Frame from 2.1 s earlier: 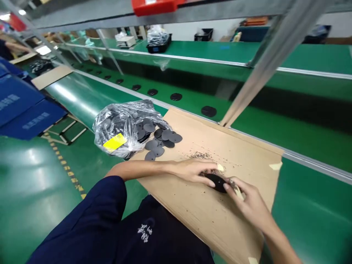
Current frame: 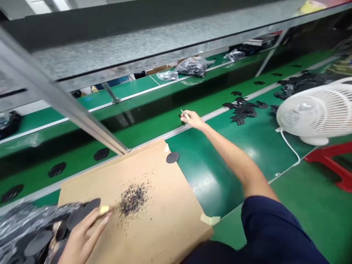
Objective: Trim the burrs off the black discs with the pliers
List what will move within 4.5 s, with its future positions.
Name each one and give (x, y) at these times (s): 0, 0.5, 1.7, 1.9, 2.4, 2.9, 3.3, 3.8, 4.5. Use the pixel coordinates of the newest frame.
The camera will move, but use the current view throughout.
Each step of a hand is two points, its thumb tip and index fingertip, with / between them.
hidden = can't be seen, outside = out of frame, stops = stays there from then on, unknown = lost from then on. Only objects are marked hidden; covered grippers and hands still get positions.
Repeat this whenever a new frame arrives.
cream-handled cutting pliers: (185, 114) (163, 170) (167, 154) (158, 174) (129, 212) (132, 204) (132, 214) (137, 216) (133, 225)
curved black plastic fin: (183, 119) (119, 235) (93, 221) (106, 213) (112, 203) (106, 221) (100, 225) (98, 231) (95, 239)
flat black disc: (173, 158) (173, 158) (167, 153) (156, 172) (124, 204) (130, 209) (128, 213) (127, 220) (123, 229)
left hand: (107, 218)/(110, 209) (123, 217)/(128, 217) (103, 212)/(107, 208) (113, 202)/(116, 196) (114, 200)/(121, 192) (126, 217)/(127, 200) (115, 224)/(122, 209) (115, 230)/(121, 214) (110, 242)/(119, 218)
right hand: (177, 118)/(179, 119) (154, 174)/(158, 172) (161, 158)/(167, 155) (148, 177)/(153, 175) (125, 212)/(120, 213) (118, 211)/(124, 207) (121, 216)/(121, 210) (123, 218)/(126, 216) (121, 230)/(119, 229)

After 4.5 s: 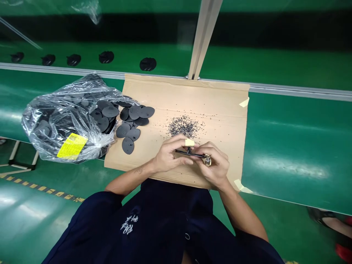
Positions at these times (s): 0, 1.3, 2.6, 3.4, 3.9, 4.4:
cream-handled cutting pliers: (207, 159) (205, 158) (199, 152) (182, 154) (197, 144) (196, 146)
curved black plastic fin: (189, 151) (174, 139) (176, 147) (184, 140) (179, 140) (181, 144)
flat black disc: (190, 154) (174, 142) (177, 150) (184, 143) (180, 143) (180, 147)
left hand: (194, 160)/(199, 147) (176, 134)/(177, 132) (184, 155)/(187, 145) (178, 139)/(183, 139) (179, 145)/(182, 138) (179, 146)/(184, 139)
right hand: (191, 154)/(193, 154) (196, 159)/(202, 150) (203, 146)/(198, 145) (195, 144)/(191, 150) (200, 143)/(196, 141) (198, 143)/(194, 140)

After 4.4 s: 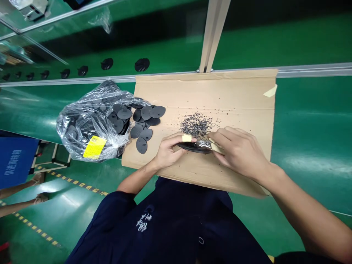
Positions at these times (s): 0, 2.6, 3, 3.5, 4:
cream-handled cutting pliers: (211, 146) (271, 171) stops
curved black plastic fin: (194, 144) (258, 62) hidden hidden hidden
flat black disc: (194, 148) (256, 65) hidden hidden hidden
left hand: (192, 146)/(197, 139) (226, 136)/(273, 127) outside unknown
right hand: (213, 142)/(208, 140) outside outside outside outside

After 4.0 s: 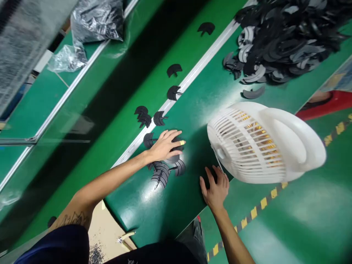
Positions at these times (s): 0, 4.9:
bunch of curved black fins: (167, 163) (123, 194)
left hand: (181, 146)/(185, 138) outside/(91, 253)
right hand: (202, 175)/(204, 165) (109, 132)/(114, 119)

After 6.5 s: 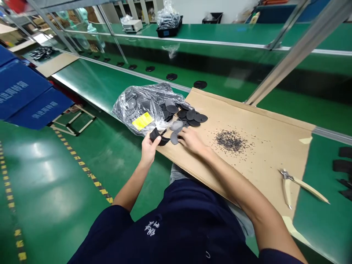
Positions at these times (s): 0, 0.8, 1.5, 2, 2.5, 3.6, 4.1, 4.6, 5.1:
cream-handled cutting pliers: (294, 185) (294, 185) (294, 185) (294, 185) (294, 185) (294, 185) (294, 185) (294, 185) (294, 193)
curved black plastic fin: (158, 137) (246, 138) (257, 146) (250, 150) (250, 150) (248, 150) (251, 153) (252, 148) (253, 147)
flat black disc: (175, 138) (258, 150) (256, 151) (248, 155) (249, 154) (246, 154) (247, 157) (250, 153) (238, 141)
left hand: (161, 134)/(158, 131) (256, 135)/(246, 132) (257, 146)/(260, 145) (258, 159)/(260, 152) (258, 156)/(259, 153) (257, 156)/(265, 147) (260, 149)/(255, 155) (261, 139)/(258, 153) (248, 137)/(241, 139)
right hand: (179, 138)/(176, 138) (266, 153)/(259, 147) (258, 153)/(265, 150) (256, 154)/(261, 154) (254, 154)/(259, 153) (249, 157)/(248, 154) (252, 157)/(249, 156) (259, 152)/(259, 153) (284, 188)/(297, 177)

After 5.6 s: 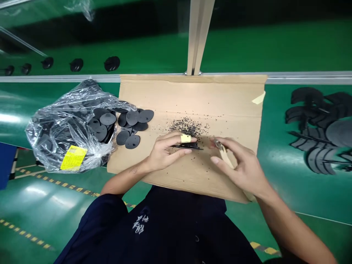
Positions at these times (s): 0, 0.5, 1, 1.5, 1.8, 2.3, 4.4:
cream-handled cutting pliers: (223, 153) (215, 153) (213, 153) (212, 149) (230, 153) (214, 154) (235, 158)
curved black plastic fin: (187, 144) (192, 145) (193, 147) (193, 135) (192, 148) (193, 152) (138, 54)
flat black disc: (187, 147) (192, 148) (193, 150) (193, 136) (194, 152) (194, 156) (139, 58)
left hand: (193, 151)/(198, 139) (192, 152)/(200, 141) (193, 154)/(198, 144) (196, 140)/(195, 130) (191, 148)/(198, 140) (191, 154)/(200, 145) (148, 119)/(148, 114)
right hand: (213, 154)/(207, 141) (207, 156)/(205, 142) (210, 152)/(201, 144) (205, 143)/(201, 140) (218, 151)/(212, 144) (210, 150)/(206, 143) outside/(340, 109)

